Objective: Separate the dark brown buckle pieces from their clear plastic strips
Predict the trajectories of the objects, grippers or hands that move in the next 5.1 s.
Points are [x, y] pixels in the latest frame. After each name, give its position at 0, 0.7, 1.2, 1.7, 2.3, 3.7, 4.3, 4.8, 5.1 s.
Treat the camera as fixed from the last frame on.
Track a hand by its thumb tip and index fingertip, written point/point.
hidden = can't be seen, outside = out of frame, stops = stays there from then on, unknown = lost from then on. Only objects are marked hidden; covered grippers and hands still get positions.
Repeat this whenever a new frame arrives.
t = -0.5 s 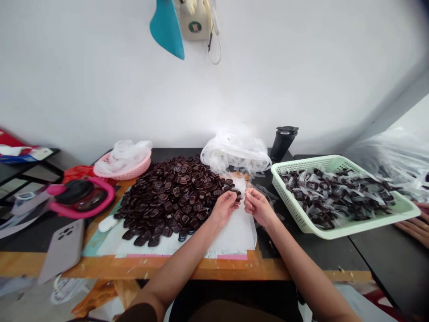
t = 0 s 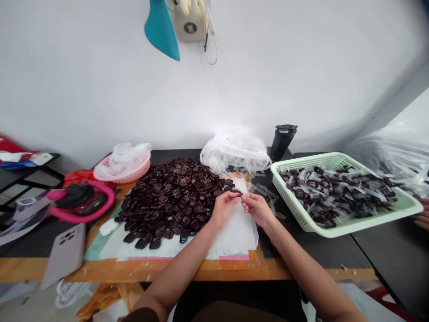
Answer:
left hand: [241, 199]/[239, 196] [237, 195]/[238, 201] [236, 193]/[234, 197] [232, 190]/[232, 191] [230, 201]/[232, 195] [238, 196]/[234, 199] [237, 195]/[233, 198] stops
right hand: [243, 197]/[243, 201] [242, 197]/[242, 195] [236, 202]/[238, 199] [256, 190]/[256, 189] [245, 195]/[243, 194] [250, 193]/[256, 198] [251, 196]/[249, 190] [245, 198]/[244, 194] [245, 196]/[246, 197]

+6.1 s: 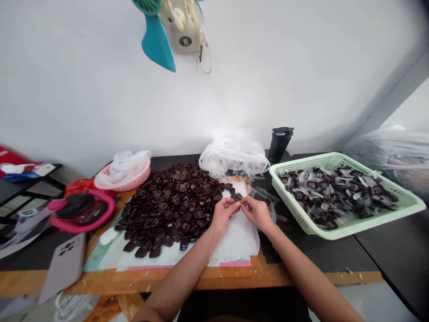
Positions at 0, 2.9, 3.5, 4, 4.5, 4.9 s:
pink plastic basket: [124, 180] [154, 151] outside outside outside outside
dark brown buckle piece: [239, 203] [245, 194] hidden hidden hidden [256, 188]
left hand: [240, 204]/[235, 203] [149, 154]/[142, 155] [405, 169]/[412, 172] outside outside [255, 185]/[256, 178]
right hand: [241, 205]/[240, 206] [249, 200]/[243, 195] unknown

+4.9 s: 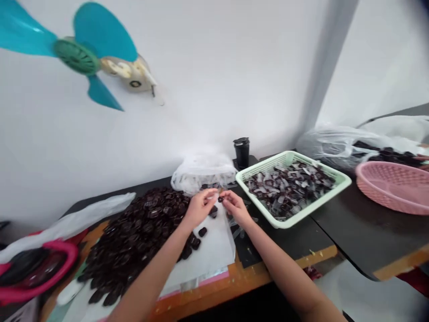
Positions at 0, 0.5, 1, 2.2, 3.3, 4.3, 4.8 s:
dark brown buckle piece: [221, 199] [214, 205] [212, 207] [210, 208] [209, 210] [210, 210] [213, 210]
left hand: [217, 196]/[219, 190] [214, 210]/[214, 204] [214, 212]/[211, 206] [209, 211]/[209, 208] [210, 212]/[210, 213] [210, 212]/[209, 208] [214, 215]/[213, 209]
right hand: [224, 200]/[221, 197] [215, 207]/[219, 208] [215, 209]/[216, 210] [213, 213]/[215, 207] [212, 213]/[212, 213] [215, 209]/[216, 212] [214, 211]/[217, 216]

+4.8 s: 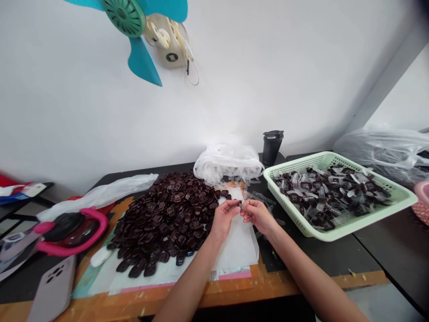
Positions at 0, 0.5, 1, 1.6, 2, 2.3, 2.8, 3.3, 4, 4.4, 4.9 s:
left hand: [241, 209]/[239, 203] [242, 210]/[239, 207] [235, 205]/[237, 209] [224, 199]/[226, 201] [224, 199]/[223, 198] [231, 208]/[234, 205] [231, 214]/[239, 204] [230, 210]/[234, 207] [234, 204]/[235, 200] [232, 205]/[232, 200] [233, 206]/[234, 205]
right hand: [241, 206]/[244, 211] [242, 204]/[243, 209] [238, 209]/[236, 206] [247, 205]/[244, 201] [245, 200]/[240, 205] [249, 199]/[246, 199] [242, 211]/[237, 210] [247, 198]/[248, 201] [246, 202]/[246, 193] [245, 200]/[239, 199] [236, 211]/[237, 216]

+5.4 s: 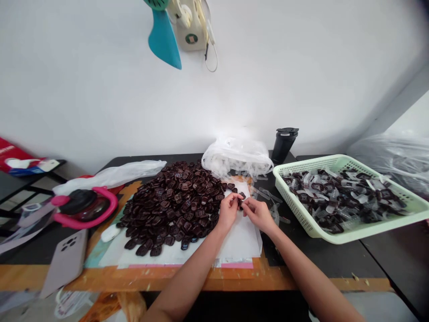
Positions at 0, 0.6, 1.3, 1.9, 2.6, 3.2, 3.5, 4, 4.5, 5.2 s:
dark brown buckle piece: [239, 202] [244, 199] [245, 198] [242, 200] [244, 198] [244, 199] [246, 199] [247, 199] [244, 201] [248, 202]
left hand: [240, 198]/[244, 200] [245, 199]/[247, 192] [246, 200]/[244, 198] [242, 203]/[243, 204] [244, 199]/[243, 197] [244, 200]/[242, 196] [248, 203]/[246, 197] [249, 203]/[247, 200] [244, 199]/[245, 203] [241, 194]/[241, 203]
right hand: [243, 206]/[243, 210] [246, 201]/[246, 207] [247, 201]/[246, 191] [245, 204]/[241, 201] [247, 202]/[247, 204] [252, 198]/[250, 201] [250, 199]/[250, 204] [250, 198]/[249, 202] [248, 200]/[247, 198] [245, 205]/[251, 212]

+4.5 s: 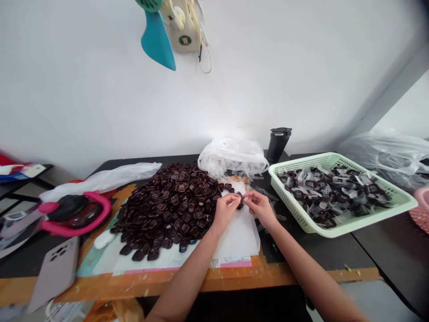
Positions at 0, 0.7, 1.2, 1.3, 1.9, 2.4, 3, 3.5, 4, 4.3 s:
dark brown buckle piece: [241, 200] [245, 201] [245, 203] [260, 188] hidden hidden hidden hidden hidden hidden
dark brown buckle piece: hidden hidden hidden [239, 205] [239, 206] [235, 199] [239, 198] [238, 196] [241, 196] [242, 198]
left hand: [241, 199]/[242, 202] [238, 194]/[238, 203] [240, 196]/[238, 204] [237, 194]/[237, 200] [241, 208]/[242, 206] [238, 202]/[240, 199] [241, 198]/[237, 199] stops
right hand: [245, 199]/[244, 198] [242, 204]/[248, 211] [245, 203]/[252, 210] [259, 195]/[255, 196] [258, 199]/[251, 196] [253, 198]/[250, 199] [252, 196]/[250, 197] [246, 196]/[246, 199] stops

